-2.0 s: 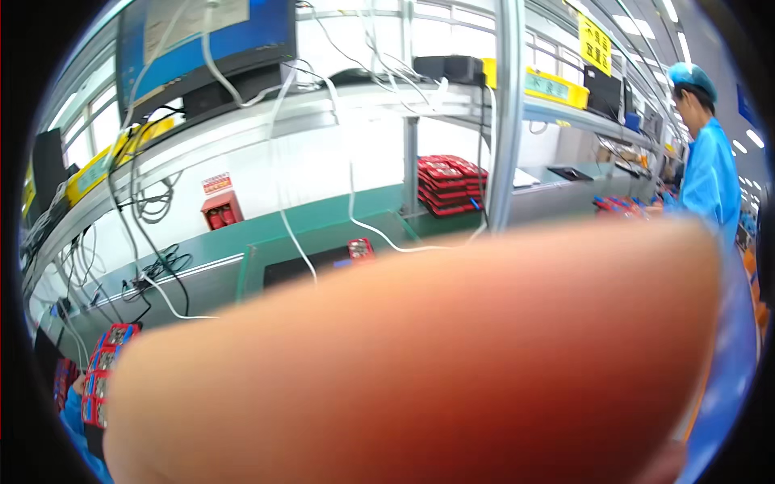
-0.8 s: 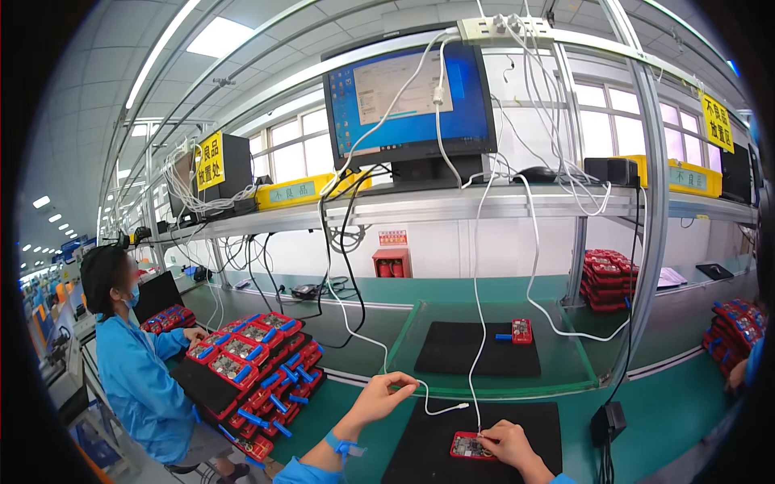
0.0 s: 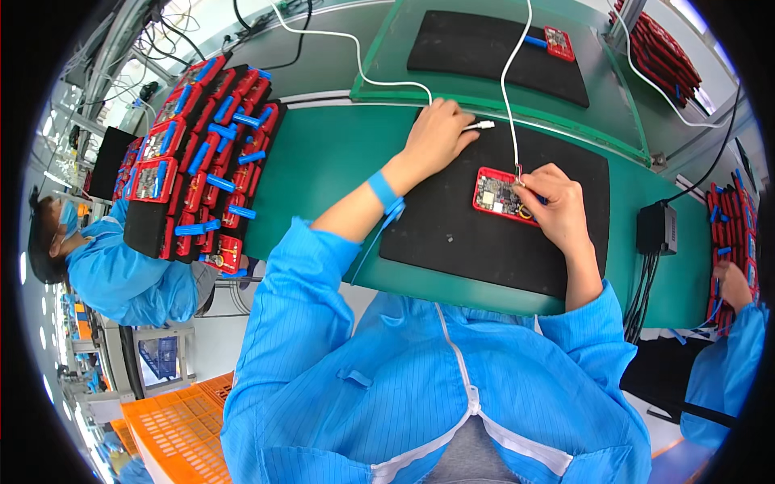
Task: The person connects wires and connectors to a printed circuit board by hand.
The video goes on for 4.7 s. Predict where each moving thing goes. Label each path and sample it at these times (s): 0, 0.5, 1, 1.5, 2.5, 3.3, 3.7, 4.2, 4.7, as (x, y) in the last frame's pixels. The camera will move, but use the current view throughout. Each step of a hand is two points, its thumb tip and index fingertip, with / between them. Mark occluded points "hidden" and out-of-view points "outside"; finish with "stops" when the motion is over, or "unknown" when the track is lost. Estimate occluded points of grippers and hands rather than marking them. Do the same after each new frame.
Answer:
white USB cable: (358, 44) (343, 75) (354, 60) (356, 56) (358, 58) stops
white cable with metal test probes: (506, 70) (505, 87) (504, 82) (506, 80) (502, 81) stops
left hand: (470, 132)/(472, 122) (458, 185)/(459, 177) stops

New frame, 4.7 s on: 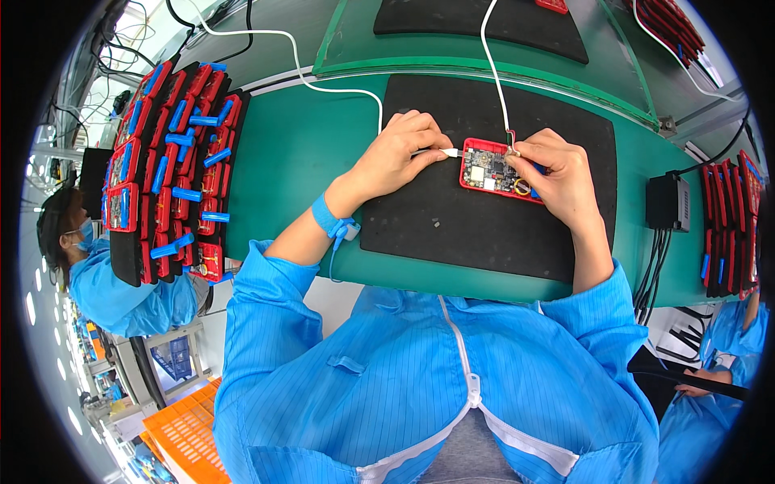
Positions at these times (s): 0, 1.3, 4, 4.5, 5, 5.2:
white USB cable: (292, 41) (294, 46) (312, 35) stops
white cable with metal test probes: (484, 44) (482, 42) outside outside outside outside

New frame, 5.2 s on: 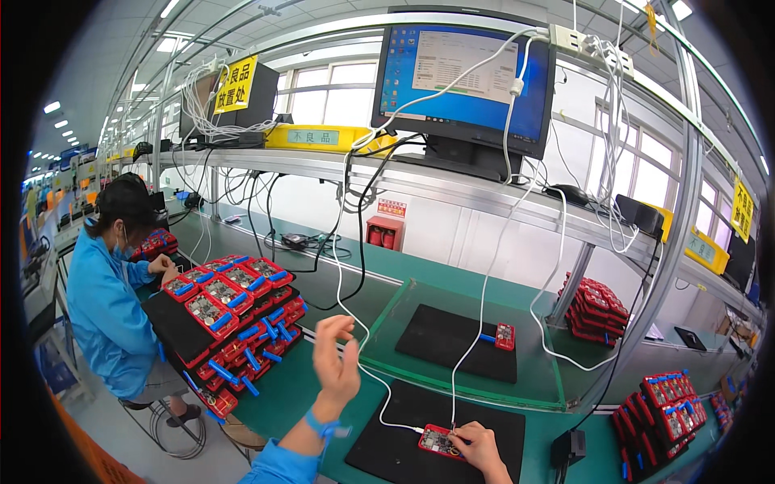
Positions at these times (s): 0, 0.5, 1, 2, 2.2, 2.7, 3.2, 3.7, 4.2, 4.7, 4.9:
circuit board in red case: (441, 442) (442, 442) (441, 442) (442, 442) (442, 442) (442, 442) (443, 440) (452, 444) (452, 444) (456, 444) (459, 442)
white cable with metal test probes: (482, 302) (484, 304) (484, 303) (484, 304) (484, 305) (483, 306) (482, 319) (481, 325) (489, 331) (492, 328) (510, 321)
left hand: (355, 340)/(350, 320) (363, 360)/(356, 347) (367, 366)/(363, 356) (367, 369)/(367, 362) (367, 368)/(368, 363) (367, 370)/(369, 364) (397, 422)/(403, 423) (412, 432)/(417, 426) (420, 443)/(423, 435) (434, 460)/(444, 427) (450, 462)/(462, 433)

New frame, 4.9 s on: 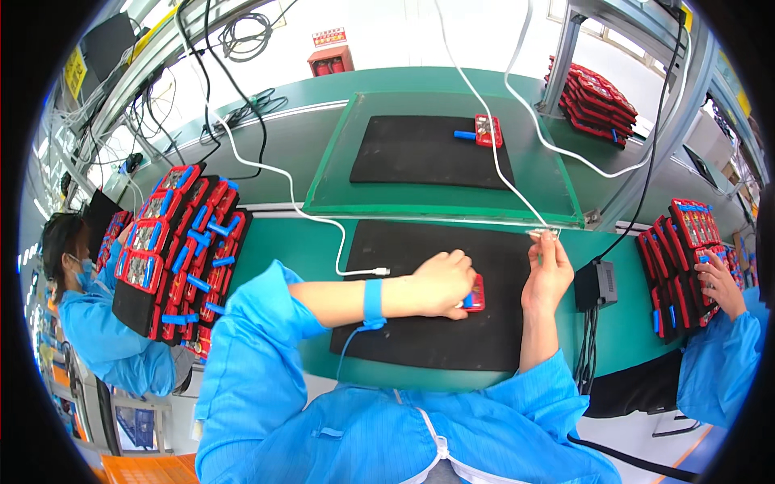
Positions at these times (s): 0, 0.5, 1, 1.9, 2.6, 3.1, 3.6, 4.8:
circuit board in red case: (458, 292) (429, 113) (449, 129) (449, 129) (459, 124) (460, 128) stops
circuit board in red case: (139, 270) (139, 270) (139, 270) (139, 270) (139, 270) (139, 270) (139, 270) (354, 271)
white cable with metal test probes: (487, 111) (467, 124) (465, 124) (468, 127) (455, 124) (453, 123) (464, 135) (473, 129)
left hand: (456, 317)/(461, 274) (442, 135)/(449, 132) (468, 140)/(466, 133) (463, 151)/(467, 115) (467, 143)/(469, 113) (456, 132)/(450, 130) (455, 144)/(449, 133) (336, 287)/(336, 284)
right hand: (545, 234)/(541, 229) (529, 249)/(524, 247) (525, 255)/(523, 252) (520, 258)/(520, 252) (513, 257)/(513, 253) (512, 258)/(511, 253) (513, 257)/(510, 254) (529, 239)/(527, 232)

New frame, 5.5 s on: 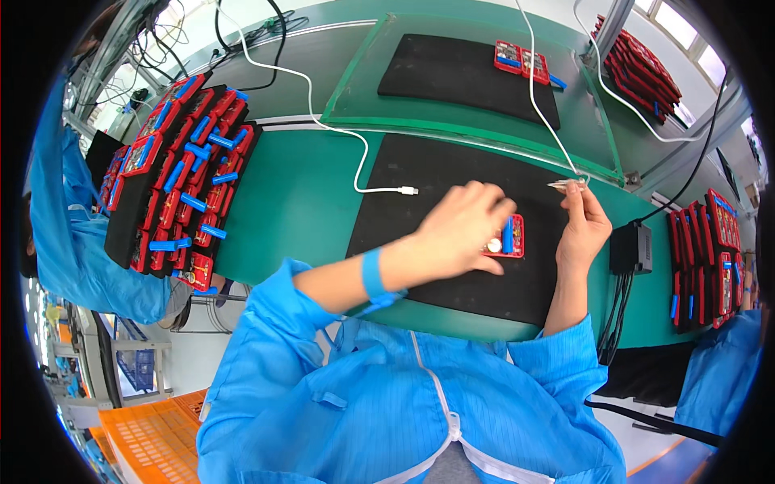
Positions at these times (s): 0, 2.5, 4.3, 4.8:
circuit board in red case: (492, 235) (473, 233) (479, 232) (483, 232)
white cable with metal test probes: (532, 79) (467, 112) (463, 118) (470, 117)
left hand: (491, 263)/(509, 204) (469, 224)/(467, 217) stops
right hand: (568, 183)/(568, 176) (483, 221)/(486, 211) stops

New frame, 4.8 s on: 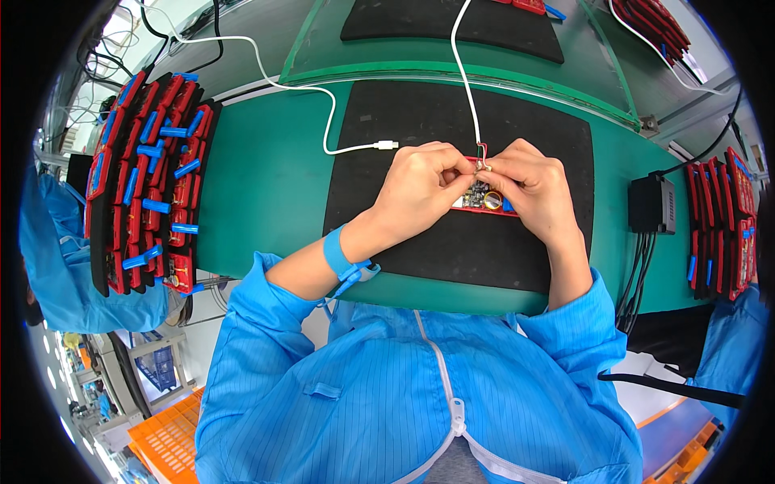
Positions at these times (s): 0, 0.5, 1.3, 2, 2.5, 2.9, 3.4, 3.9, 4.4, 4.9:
circuit board in red case: (483, 189) (483, 190) (467, 187) (467, 184) (469, 192) (468, 171) (455, 189) stops
white USB cable: (259, 58) (259, 58) (245, 60) (254, 49) (254, 54) (255, 35) (191, 56) (224, 49) (263, 45) hidden
white cable with metal test probes: (455, 51) (451, 51) (459, 38) (459, 34) (461, 40) (458, 25) outside stops
left hand: (467, 179)/(467, 174) (460, 184)/(464, 174) (408, 177)/(410, 168) (410, 178)/(414, 168) (414, 185)/(420, 173) (416, 169)/(424, 157) (422, 183)/(426, 172) unknown
right hand: (482, 177)/(481, 163) (479, 177)/(478, 164) (482, 177)/(481, 168) (482, 176)/(481, 167) (482, 182)/(481, 175) (482, 166)/(480, 157) (476, 187)/(477, 180) (478, 176)/(477, 170) stops

